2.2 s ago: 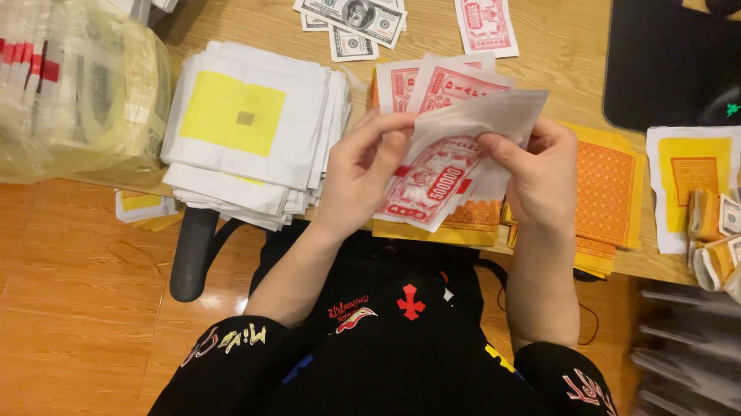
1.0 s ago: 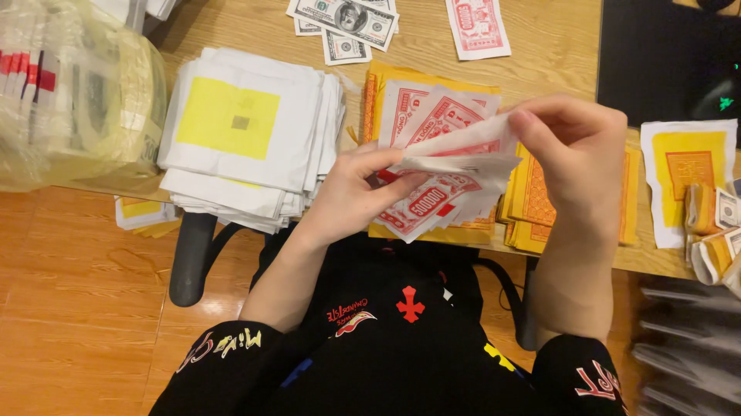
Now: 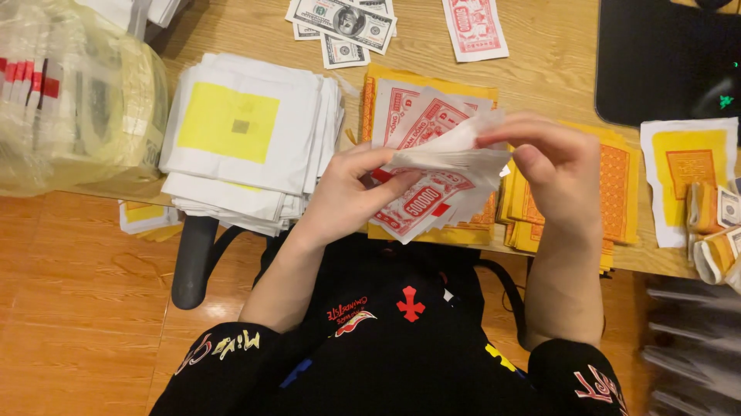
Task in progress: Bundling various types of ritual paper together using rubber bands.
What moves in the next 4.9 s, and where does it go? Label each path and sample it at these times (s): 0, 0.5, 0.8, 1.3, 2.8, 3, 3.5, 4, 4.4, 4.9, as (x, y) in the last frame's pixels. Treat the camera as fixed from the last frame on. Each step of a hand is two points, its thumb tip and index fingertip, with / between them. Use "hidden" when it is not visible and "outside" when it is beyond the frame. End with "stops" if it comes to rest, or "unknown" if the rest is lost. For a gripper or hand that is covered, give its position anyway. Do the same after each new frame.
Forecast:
red-banded stack of red 500000 notes: (431, 192) (423, 190) (421, 188) (415, 186) (417, 206) stops
loose batch of red 500000 notes: (438, 118) (431, 126) (437, 114) (475, 95) (480, 115) (476, 118) (447, 124) (502, 15) (481, 16) (477, 21)
left hand: (418, 179)/(421, 161) (412, 181)/(416, 164) (408, 178)/(413, 163) (408, 166)/(411, 152) (438, 130)/(440, 76) (439, 134)/(444, 85) (425, 135)/(430, 111) (381, 100)/(374, 68) (335, 103)/(329, 83) (341, 109)/(338, 91)
right hand: (514, 147)/(483, 135) (493, 151)/(485, 150) (485, 146)/(490, 138) (500, 113)/(535, 86) (493, 131)/(521, 93) (487, 135)/(509, 101) (461, 144)/(470, 115) (534, 15)/(539, 25) (505, 4)/(508, 5) outside

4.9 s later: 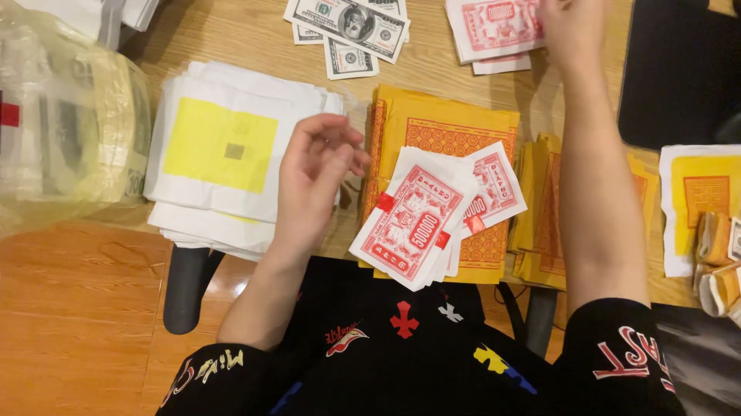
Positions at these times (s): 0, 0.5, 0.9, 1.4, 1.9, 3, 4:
red-banded stack of red 500000 notes: (413, 220) (422, 203) (425, 203) (440, 223) (455, 204) (466, 219) (436, 198)
left hand: (351, 151)/(348, 130) (432, 264)/(417, 250) (427, 262)/(420, 256) (418, 224)/(404, 183) (442, 214)/(432, 212) (468, 219)/(461, 198) (430, 175)/(433, 166)
right hand: outside/(544, 1) (472, 105)/(466, 105) (441, 199)/(441, 167) (478, 213)/(480, 182) (498, 206)/(496, 187) (493, 203)/(493, 186) (489, 235)/(491, 224)

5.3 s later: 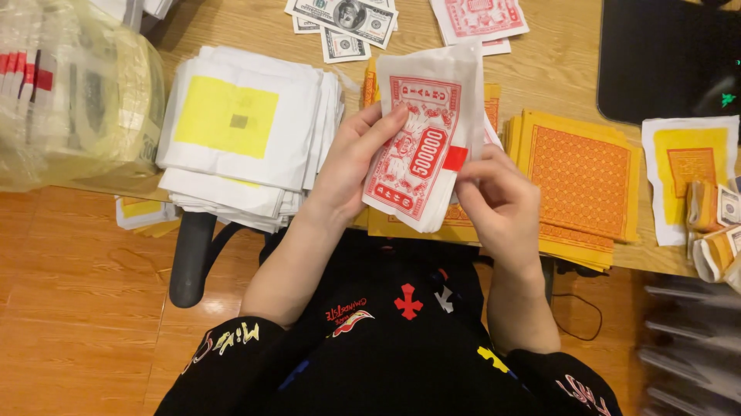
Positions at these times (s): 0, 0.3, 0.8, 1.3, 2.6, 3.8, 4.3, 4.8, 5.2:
red-banded stack of red 500000 notes: (419, 144) (418, 143) (417, 142) (418, 138) (417, 141) (440, 155) (427, 188) stops
loose batch of red 500000 notes: hidden hidden hidden hidden hidden (485, 90) (524, 107) (470, 130) (458, 154)
left hand: (406, 107)/(416, 106) (404, 107)/(416, 104) (404, 105)/(414, 104) (401, 105)/(414, 100) (401, 105)/(412, 101) (436, 152)/(428, 113) (424, 154)/(394, 85) (435, 133)/(445, 116) (452, 171)/(454, 116)
right hand: (450, 178)/(446, 179) (450, 206)/(445, 182) (440, 201)/(443, 178) (450, 173)/(458, 172) (450, 210)/(441, 166) (484, 145)/(495, 135) (511, 131)/(537, 112) (459, 145)/(469, 123) (456, 159)/(461, 142)

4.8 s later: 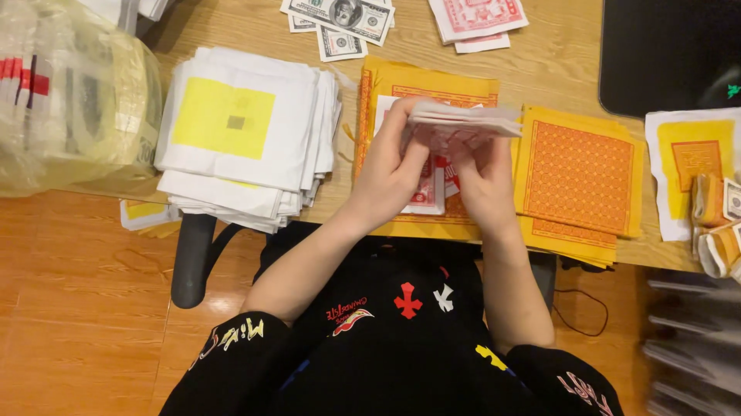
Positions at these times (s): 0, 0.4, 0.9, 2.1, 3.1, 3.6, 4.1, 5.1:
red-banded stack of red 500000 notes: (424, 187) (424, 187) (424, 187) (424, 187) (407, 134) (398, 103) (360, 99) (370, 107)
loose batch of red 500000 notes: (463, 125) (446, 151) (428, 116) (490, 12) (480, 4) stops
left hand: (428, 129)/(438, 111) (446, 166)/(444, 111) (387, 72)/(392, 79) (340, 90)/(346, 68) (417, 170)/(414, 147) (381, 93)/(437, 79) (331, 88)/(388, 68) (335, 92)/(388, 76)
right hand: (455, 140)/(464, 118) (451, 155)/(456, 138) (468, 131)/(469, 123) (512, 14)/(513, 19) (447, 86)/(455, 93) (448, 60)/(448, 54) (503, 167)/(493, 136) (523, 96)/(519, 83)

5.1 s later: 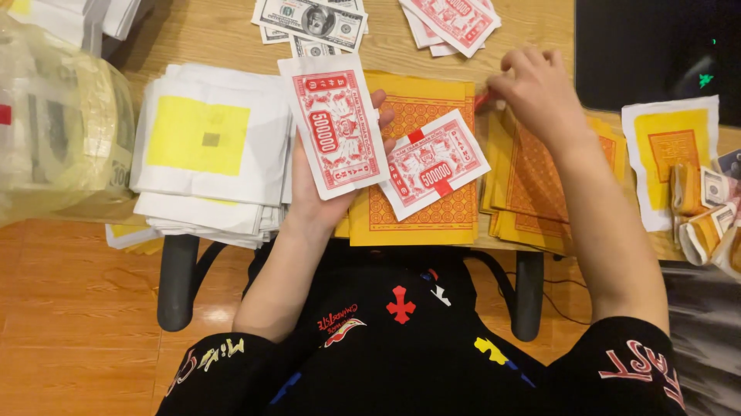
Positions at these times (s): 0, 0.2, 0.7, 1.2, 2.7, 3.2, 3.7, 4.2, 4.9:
red-banded stack of red 500000 notes: (336, 127) (327, 126) (348, 137) (354, 137) (337, 152) (349, 170) (336, 151) (324, 170) (347, 178)
red lighter with metal tip: (483, 101) (520, 39) (496, 87) (356, 181) (355, 191) (355, 201) (345, 172) (321, 213) (348, 232)
left hand: (307, 108)/(360, 88) (296, 114)/(349, 84) (314, 126)/(378, 99) (314, 133)/(377, 114) (326, 124)/(371, 60) (315, 104)/(390, 77) (296, 145)/(348, 53) (270, 124)/(329, 53) (290, 136)/(340, 78)
right hand: (499, 98)/(494, 86) (523, 58)/(523, 45) (481, 107)/(483, 85) (370, 179)/(364, 167) (372, 178)/(358, 168) (374, 189)/(360, 174) (351, 192)/(349, 163) (357, 208)/(340, 182) (364, 217)/(347, 203)

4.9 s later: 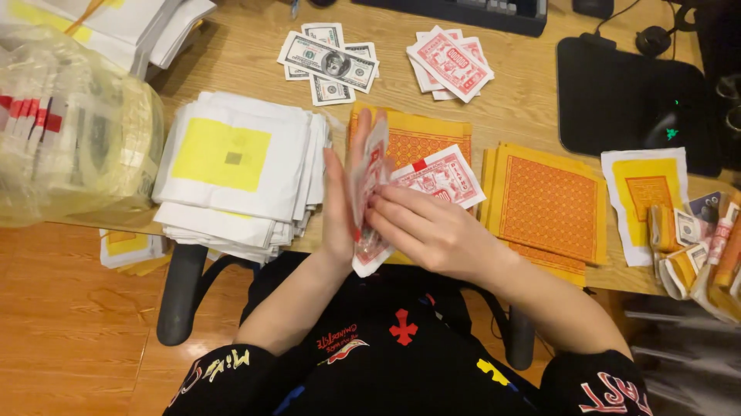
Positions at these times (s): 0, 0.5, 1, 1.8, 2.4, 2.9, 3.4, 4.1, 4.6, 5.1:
red-banded stack of red 500000 notes: (372, 191) (376, 183) (376, 182) (380, 174) (377, 174) (370, 159) (415, 137) (361, 141) (373, 148) (415, 164)
red lighter with metal tip: (368, 240) (380, 192) (376, 196) (385, 191) (372, 204) (367, 186) (385, 160) (422, 185) (428, 198) hidden
left hand: (324, 152)/(366, 108) (311, 163)/(344, 101) (338, 180)/(338, 94) (346, 171)/(335, 96) (328, 176)/(336, 89) (349, 153)/(369, 134) (396, 175)/(402, 149) (348, 145)/(342, 135) (357, 150)/(352, 136) (398, 168)/(388, 146)
right hand: (384, 227)/(368, 214) (387, 211)/(388, 206) (382, 206)/(380, 191) (383, 204)/(380, 186) (380, 206)/(381, 190) (369, 208)/(373, 182) (389, 175)/(401, 159) (417, 196)/(418, 175) (412, 206)/(418, 171) (458, 179)/(448, 158)

